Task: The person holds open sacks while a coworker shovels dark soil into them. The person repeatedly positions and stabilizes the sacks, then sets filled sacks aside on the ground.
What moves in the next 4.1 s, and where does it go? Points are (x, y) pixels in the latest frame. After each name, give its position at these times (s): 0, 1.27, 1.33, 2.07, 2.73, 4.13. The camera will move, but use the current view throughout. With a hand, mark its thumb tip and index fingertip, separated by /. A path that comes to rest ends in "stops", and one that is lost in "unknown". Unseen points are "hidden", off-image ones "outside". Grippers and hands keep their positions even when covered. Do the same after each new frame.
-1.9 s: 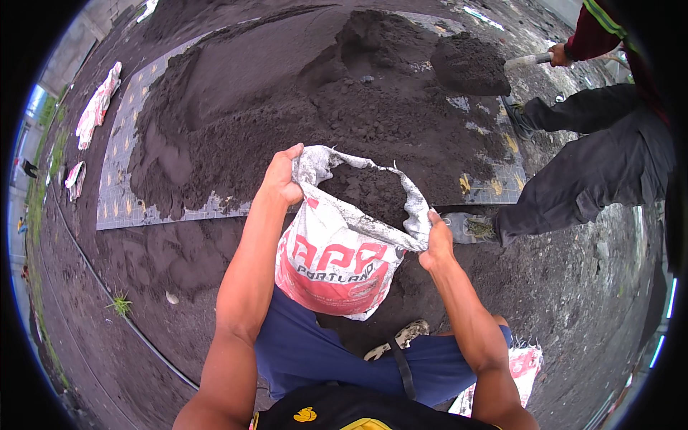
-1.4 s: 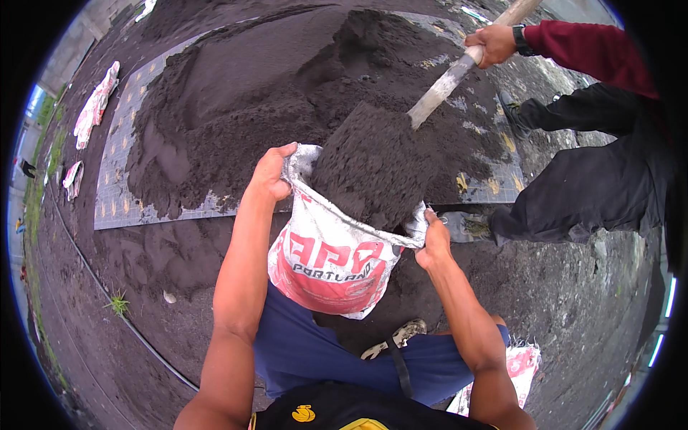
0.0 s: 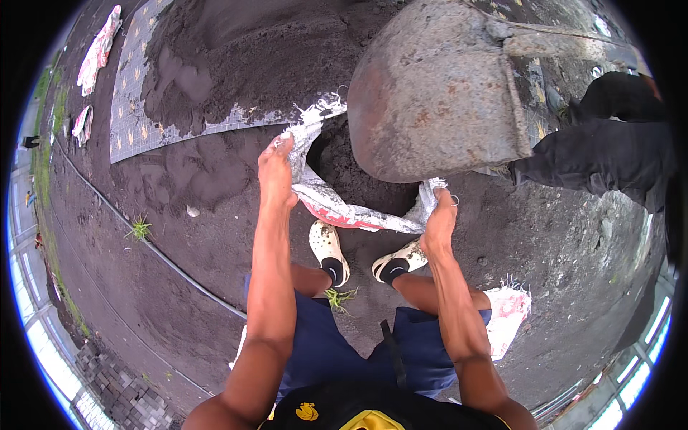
white and red woven cement sack: (353, 183) (354, 230) (353, 232) (357, 283) (367, 312) (332, 411)
left hand: (290, 140)/(296, 135) (268, 243)/(256, 244) (271, 241)/(260, 241) (311, 356)/(328, 348) (337, 392)/(353, 385) outside
right hand: (441, 193)/(428, 194) (398, 269)/(395, 265) (401, 269)/(397, 264) (332, 273)/(340, 270) (357, 352)/(357, 338) outside

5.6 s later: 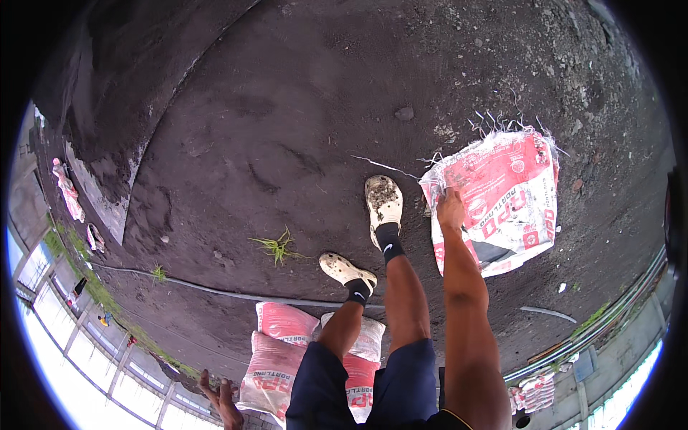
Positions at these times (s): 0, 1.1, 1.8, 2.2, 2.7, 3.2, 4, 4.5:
white and red woven cement sack with frayed rim: (497, 199) hidden (105, 322) (77, 345) (65, 333) (89, 320) hidden hidden
left hand: (222, 381)/(205, 370) outside (95, 321)/(99, 310) (83, 361)/(77, 341) (72, 346)/(67, 337) (106, 346)/(98, 336) (37, 300)/(31, 285) unknown
right hand: (442, 197)/(450, 191) outside (105, 382)/(101, 369) (70, 342)/(71, 318) (62, 333)/(63, 329) (47, 255)/(44, 248) unknown

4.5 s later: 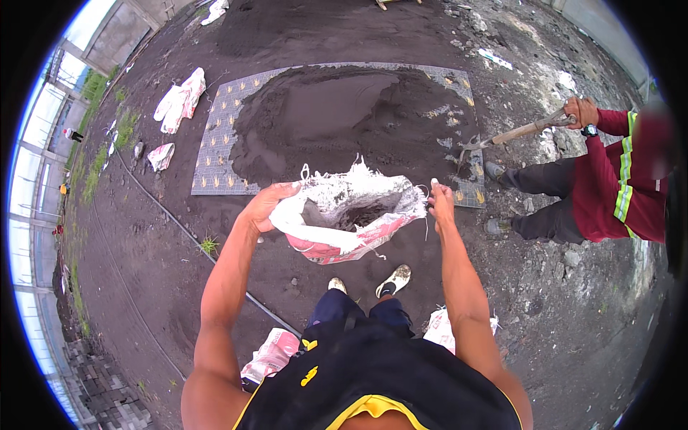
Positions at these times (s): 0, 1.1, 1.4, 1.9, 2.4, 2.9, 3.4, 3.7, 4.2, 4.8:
white and red woven cement sack with frayed rim: (346, 217) (370, 213) (367, 211) (375, 228) (384, 223) (382, 209) stops
left hand: (300, 188)/(309, 192) (290, 214)/(301, 206) (298, 189)/(312, 185) (331, 224)/(337, 224) (348, 218)/(350, 220) (349, 191)/(354, 188) (353, 177)/(360, 181) (345, 172)/(352, 173) (346, 169)/(356, 168) (354, 165)/(360, 167)
right hand: (431, 182)/(432, 189) (440, 198)/(433, 196) (437, 211)/(428, 216) (426, 215)/(418, 215) (428, 225)/(421, 223) (422, 197)/(415, 196) (421, 192)/(414, 192) (421, 191)/(415, 190) (423, 193)/(417, 190) (426, 192)/(422, 191)

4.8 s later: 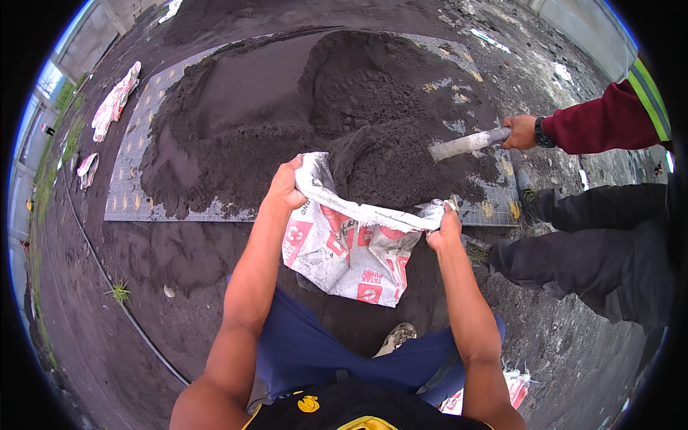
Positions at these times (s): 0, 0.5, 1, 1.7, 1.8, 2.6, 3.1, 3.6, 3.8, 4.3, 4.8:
white and red woven cement sack with frayed rim: (355, 236) (352, 242) (354, 246) (358, 223) (354, 230) (357, 222) (361, 225) (357, 225) (358, 223) stops
left hand: (301, 156)/(314, 158) (299, 165)/(317, 166) (301, 185)/(315, 190) (273, 180)/(295, 177) (280, 182)/(300, 180) (260, 181)/(282, 178) (275, 168)/(293, 165) (277, 166)/(295, 164) (280, 166)/(297, 164) (283, 162)/(300, 160) (294, 157)/(309, 155)
right hand: (443, 204)/(434, 203) (437, 199)/(431, 197) (426, 215)/(419, 211) (438, 206)/(429, 197) (435, 204)/(425, 196) (452, 206)/(439, 198) (456, 204)/(441, 196) (450, 197)/(434, 192) (451, 197)/(437, 190) (453, 194)/(440, 187) (450, 190)/(440, 185)

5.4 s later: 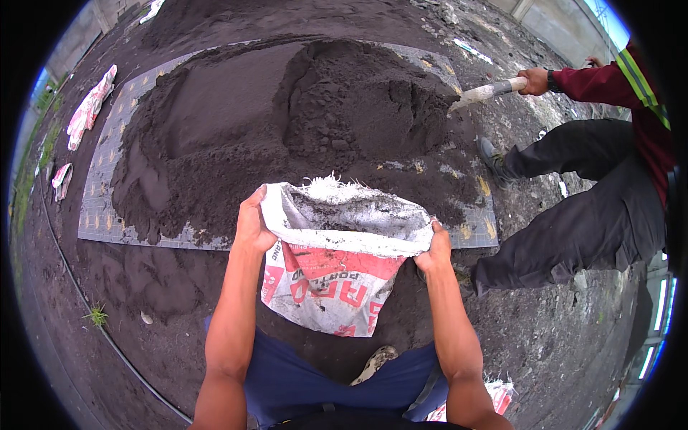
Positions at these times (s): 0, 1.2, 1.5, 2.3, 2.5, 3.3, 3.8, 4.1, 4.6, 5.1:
white and red woven cement sack with frayed rim: (339, 258) (338, 269) (329, 276) (336, 270) (336, 271) (342, 264) (339, 265) (336, 264) (337, 275) (337, 274)
left hand: (264, 186)/(283, 185) (264, 186)/(278, 188) (273, 197)/(288, 202) (268, 203)/(286, 204) (272, 209)/(291, 210) (258, 193)/(275, 193) (259, 192)/(276, 192) (261, 192)/(281, 194) (265, 197)/(278, 198) (273, 204)/(289, 204)
right hand: (433, 219)/(421, 213) (434, 221)/(427, 218) (421, 229)/(415, 227) (426, 239)/(413, 231) (422, 237)/(410, 229) (429, 232)/(416, 228) (433, 233)/(418, 226) (432, 230)/(419, 225) (433, 232)/(423, 228) (428, 233)/(417, 229)

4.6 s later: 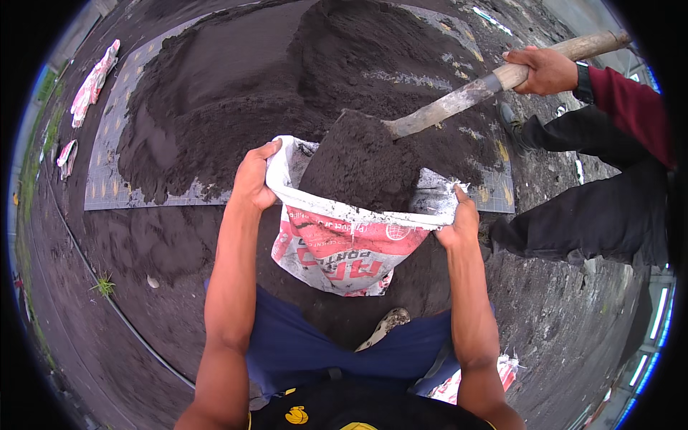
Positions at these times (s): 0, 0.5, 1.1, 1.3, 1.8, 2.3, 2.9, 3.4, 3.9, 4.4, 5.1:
left hand: (278, 142)/(292, 142) (286, 148)/(303, 149) (289, 148)/(309, 149) (290, 148)/(310, 149) (290, 147)/(310, 148) (288, 146)/(308, 147) (278, 146)/(295, 147) (286, 146)/(304, 148) stops

